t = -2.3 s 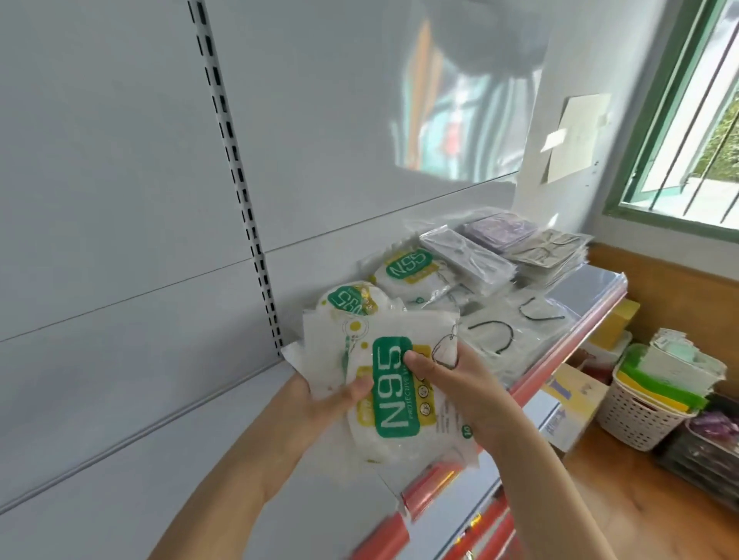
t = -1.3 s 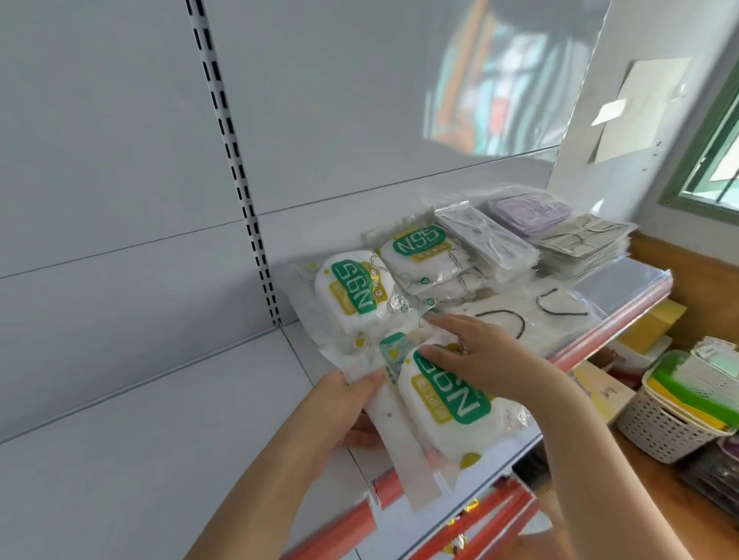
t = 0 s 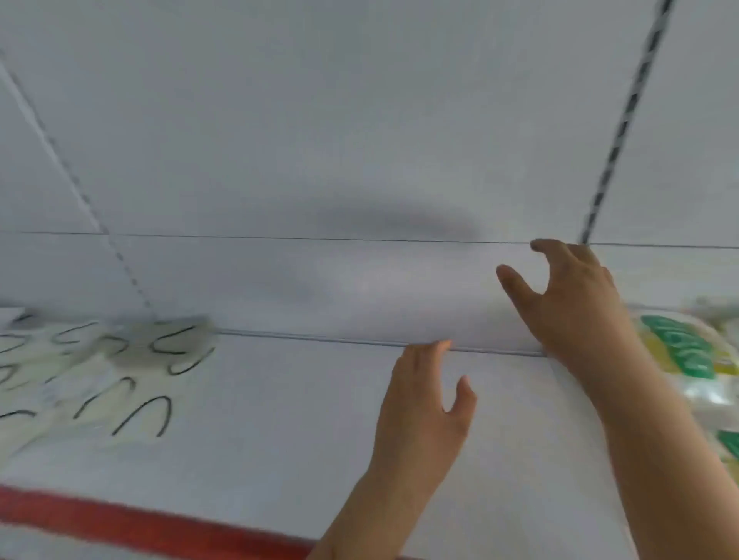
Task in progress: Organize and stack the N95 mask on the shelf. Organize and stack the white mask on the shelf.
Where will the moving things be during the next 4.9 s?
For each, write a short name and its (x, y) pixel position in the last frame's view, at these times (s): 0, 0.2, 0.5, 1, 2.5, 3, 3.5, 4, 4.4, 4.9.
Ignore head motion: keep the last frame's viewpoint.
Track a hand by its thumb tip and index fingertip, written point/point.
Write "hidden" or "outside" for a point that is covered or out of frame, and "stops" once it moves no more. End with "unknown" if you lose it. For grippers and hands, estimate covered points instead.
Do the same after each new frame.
bundle of beige masks: (176, 349) (176, 349) (176, 349) (176, 349) (78, 367) (111, 345) (232, 307) (589, 406) outside outside
patterned child mask: (78, 383) (78, 383) (78, 383) (132, 360) (210, 424) stops
left hand: (449, 375)/(435, 341) (252, 383)/(258, 356) (63, 421)/(44, 400) outside/(21, 375) outside outside (80, 353)/(133, 344) (513, 427)/(482, 431) outside outside
right hand: (480, 267)/(506, 243) (259, 292)/(282, 266) (89, 369)/(127, 348) (174, 338)/(173, 345) (130, 293)/(135, 320) outside/(17, 289) (118, 267)/(145, 261) (681, 413)/(676, 405) outside outside

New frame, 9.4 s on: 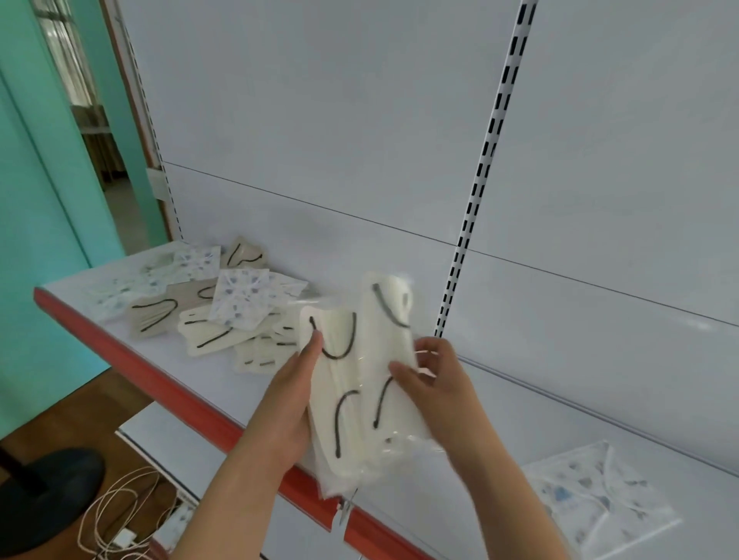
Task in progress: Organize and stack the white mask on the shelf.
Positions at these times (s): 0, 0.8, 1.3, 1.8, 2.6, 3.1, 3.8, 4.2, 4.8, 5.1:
thick stack of white masks: (352, 387) (291, 363) (276, 330) (209, 366) (385, 357) (404, 404) hidden hidden hidden hidden
left hand: (331, 339)/(349, 344) (280, 339)/(279, 330) (297, 327)/(291, 329) (213, 354)/(199, 344) (384, 383)/(381, 357) (431, 450)/(423, 404) unknown
right hand: (375, 373)/(393, 353) (408, 347)/(418, 348) (350, 303)/(354, 287) (368, 335)/(369, 327) (394, 366)/(431, 293) (397, 414)/(391, 381) unknown

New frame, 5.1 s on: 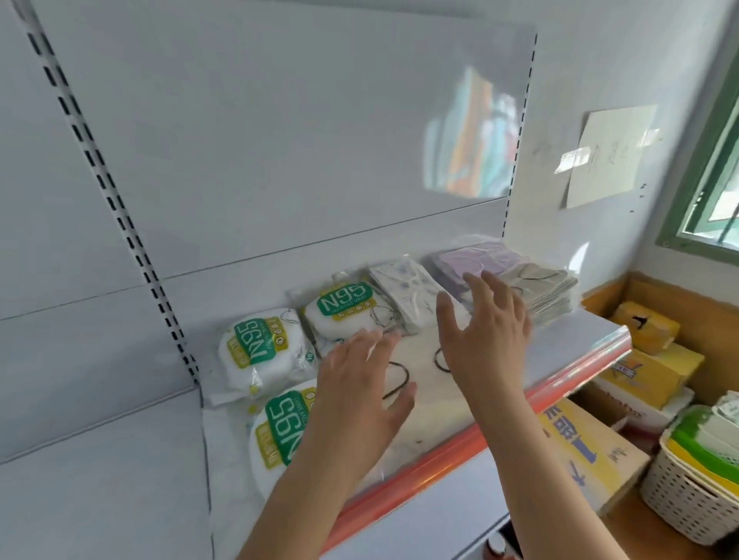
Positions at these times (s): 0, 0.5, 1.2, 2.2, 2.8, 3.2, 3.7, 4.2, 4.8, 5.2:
left hand: (414, 375)/(399, 320) outside unknown
right hand: (444, 292)/(464, 275) outside unknown

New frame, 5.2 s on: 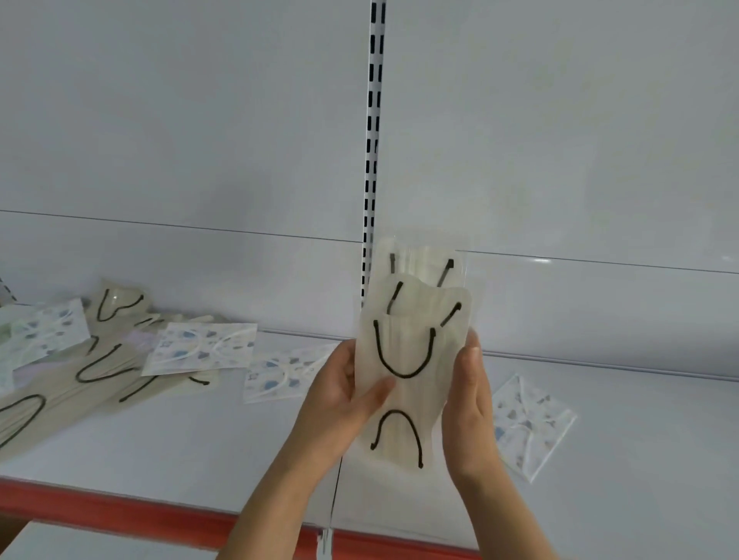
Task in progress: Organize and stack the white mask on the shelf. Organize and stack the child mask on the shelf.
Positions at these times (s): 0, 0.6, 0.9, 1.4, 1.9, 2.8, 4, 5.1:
thin stack of white masks: (410, 369) (561, 371) outside outside outside hidden hidden hidden
patterned child mask: (289, 372) (289, 372) (289, 372) (289, 372) (289, 372) (289, 372) (367, 414) hidden
patterned child mask: (200, 348) (200, 348) (200, 348) (200, 348) (200, 348) (200, 348) (252, 367) hidden
left hand: (395, 382)/(382, 347) (521, 423)/(511, 410) outside outside outside (472, 414)/(440, 369) (256, 388)/(261, 364) (503, 410)/(490, 383)
right hand: (455, 335)/(440, 314) (575, 338)/(566, 331) outside outside outside (462, 248)/(440, 222) (332, 417)/(344, 396) (558, 406)/(553, 414)

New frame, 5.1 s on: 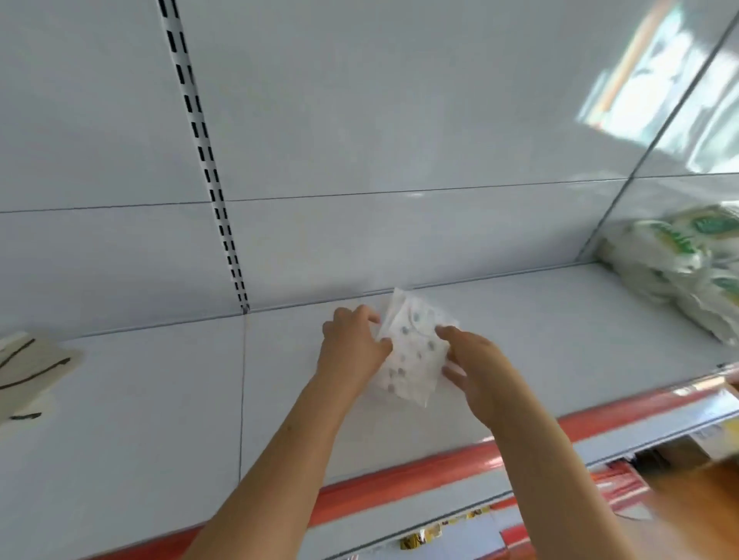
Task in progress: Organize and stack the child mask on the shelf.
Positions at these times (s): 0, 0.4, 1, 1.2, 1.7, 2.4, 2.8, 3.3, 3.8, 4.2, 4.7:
patterned child mask: (413, 346) (461, 313) outside outside outside hidden hidden hidden hidden hidden hidden
beige mask with black loops: outside outside outside outside outside outside outside outside (16, 425) outside outside
beige mask with black loops: outside outside outside outside outside outside outside (2, 418) (146, 420) hidden hidden
left hand: (391, 341)/(378, 321) (458, 339)/(456, 311) outside outside (728, 245)/(712, 224) (466, 299)/(443, 270) outside outside (111, 371)/(78, 363) outside outside
right hand: (433, 324)/(431, 332) (472, 319)/(470, 310) outside outside outside (472, 167)/(452, 145) (43, 387)/(27, 334) (27, 398)/(42, 401) (148, 339)/(146, 365) (116, 370)/(131, 331) outside

